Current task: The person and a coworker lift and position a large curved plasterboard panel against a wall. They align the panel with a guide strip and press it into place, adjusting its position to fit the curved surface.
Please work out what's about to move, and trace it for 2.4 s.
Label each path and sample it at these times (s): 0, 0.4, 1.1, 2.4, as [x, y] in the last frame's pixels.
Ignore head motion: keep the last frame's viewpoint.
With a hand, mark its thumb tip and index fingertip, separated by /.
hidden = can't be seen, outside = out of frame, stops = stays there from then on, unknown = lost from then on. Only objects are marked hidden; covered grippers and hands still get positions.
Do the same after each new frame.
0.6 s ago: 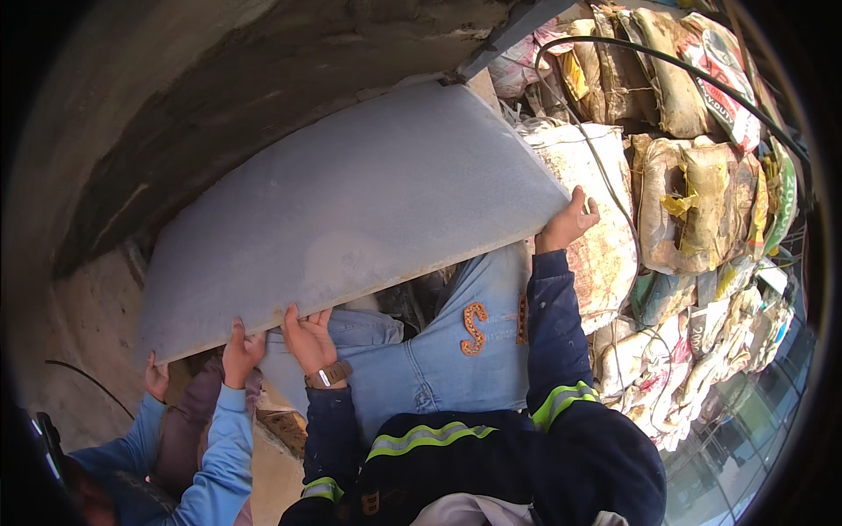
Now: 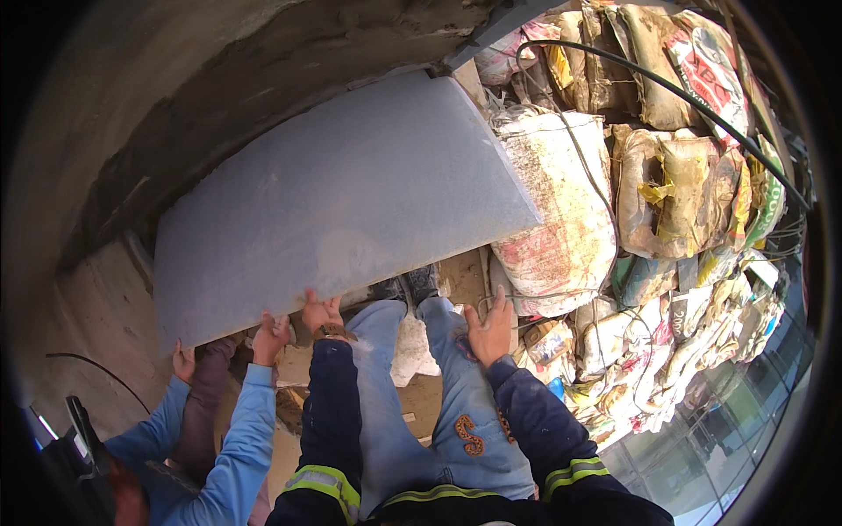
large grey panel: [345, 204] [346, 209] [336, 206] [312, 218]
left hand: [307, 288]/[310, 284] [321, 293]/[326, 289] [334, 293]/[342, 289] [358, 290]/[367, 287]
right hand: [469, 309]/[502, 287] [444, 350]/[463, 324] [450, 345]/[466, 320] [453, 349]/[467, 328]

